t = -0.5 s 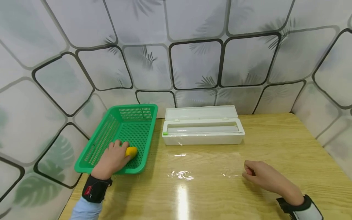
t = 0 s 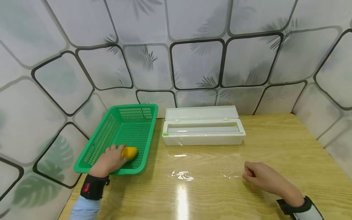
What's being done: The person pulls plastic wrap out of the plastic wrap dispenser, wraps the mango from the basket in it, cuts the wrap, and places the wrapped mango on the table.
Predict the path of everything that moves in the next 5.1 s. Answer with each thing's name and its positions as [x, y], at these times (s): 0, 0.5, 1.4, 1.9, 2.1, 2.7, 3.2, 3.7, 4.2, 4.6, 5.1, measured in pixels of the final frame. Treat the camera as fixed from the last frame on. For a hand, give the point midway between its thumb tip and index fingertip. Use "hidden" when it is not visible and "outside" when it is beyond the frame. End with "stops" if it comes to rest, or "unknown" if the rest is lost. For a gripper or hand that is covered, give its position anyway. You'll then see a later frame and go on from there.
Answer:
yellow mango: [124, 154] [124, 152] [124, 153] [124, 153] [124, 152] [124, 152] [124, 147] [122, 142] [126, 139] [131, 137] [143, 141]
left hand: [127, 152] [126, 152] [126, 152] [127, 152] [126, 152] [126, 152] [125, 147] [123, 141] [126, 138] [130, 138] [143, 142]

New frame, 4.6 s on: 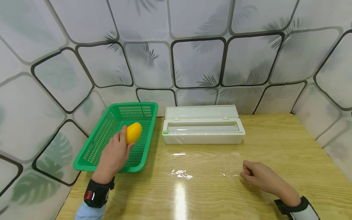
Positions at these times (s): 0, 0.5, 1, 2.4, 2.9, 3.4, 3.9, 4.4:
yellow mango: [131, 135] [144, 139] [148, 141] [184, 148] [206, 155] stops
left hand: [130, 136] [143, 140] [148, 141] [184, 149] [208, 156] stops

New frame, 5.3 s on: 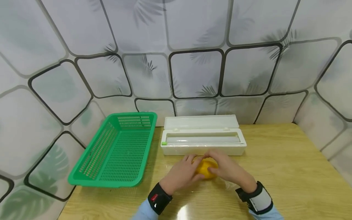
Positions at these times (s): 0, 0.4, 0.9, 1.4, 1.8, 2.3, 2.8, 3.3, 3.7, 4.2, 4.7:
clear plastic wrap sheet: [205, 178] [205, 178] [199, 177] [199, 174] [200, 171] [202, 169] [203, 169] [203, 169] [204, 168] stops
left hand: [203, 166] [174, 178] [172, 181] [173, 175] [176, 166] [189, 161] [189, 162] [192, 162] [196, 158] [201, 162] [205, 165]
right hand: [206, 164] [204, 169] [204, 169] [204, 169] [204, 169] [204, 170] [204, 170] [204, 170] [204, 170] [205, 171] [206, 174]

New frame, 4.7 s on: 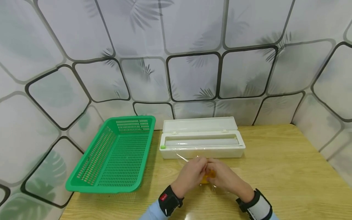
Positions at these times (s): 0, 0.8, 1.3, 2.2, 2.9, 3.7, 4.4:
clear plastic wrap sheet: [204, 169] [204, 168] [205, 169] [209, 172] [214, 175] stops
left hand: [204, 168] [203, 175] [204, 175] [204, 173] [205, 174] [204, 172] [203, 170]
right hand: [205, 176] [204, 173] [207, 173] [209, 174] [234, 189] [242, 192] [241, 190]

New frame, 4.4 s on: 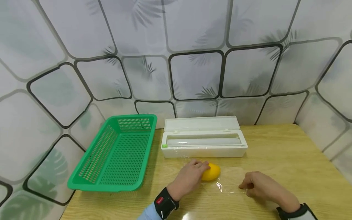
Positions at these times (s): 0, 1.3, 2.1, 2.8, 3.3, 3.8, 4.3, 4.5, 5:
clear plastic wrap sheet: [216, 174] [212, 165] [206, 165] stops
left hand: [205, 170] [205, 172] [206, 174] [204, 174] [202, 160] [201, 160] stops
right hand: [243, 191] [227, 163] [206, 161] [208, 162] [212, 167] [211, 165] [211, 169] stops

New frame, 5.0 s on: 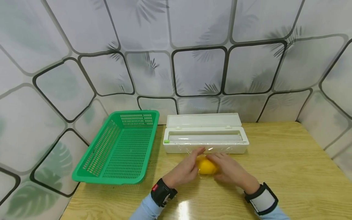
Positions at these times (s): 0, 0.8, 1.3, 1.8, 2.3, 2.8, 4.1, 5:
yellow mango: [207, 166] [205, 166] [206, 164] [205, 163] [205, 160] [205, 160] [204, 156] [204, 157]
clear plastic wrap sheet: [207, 159] [205, 159] [206, 158] [205, 157] [205, 156] [205, 155] stops
left hand: [201, 156] [197, 164] [200, 163] [199, 162] [198, 159] [197, 158] stops
right hand: [211, 167] [209, 166] [207, 165] [206, 163] [208, 158] [210, 157] [211, 154] [211, 152]

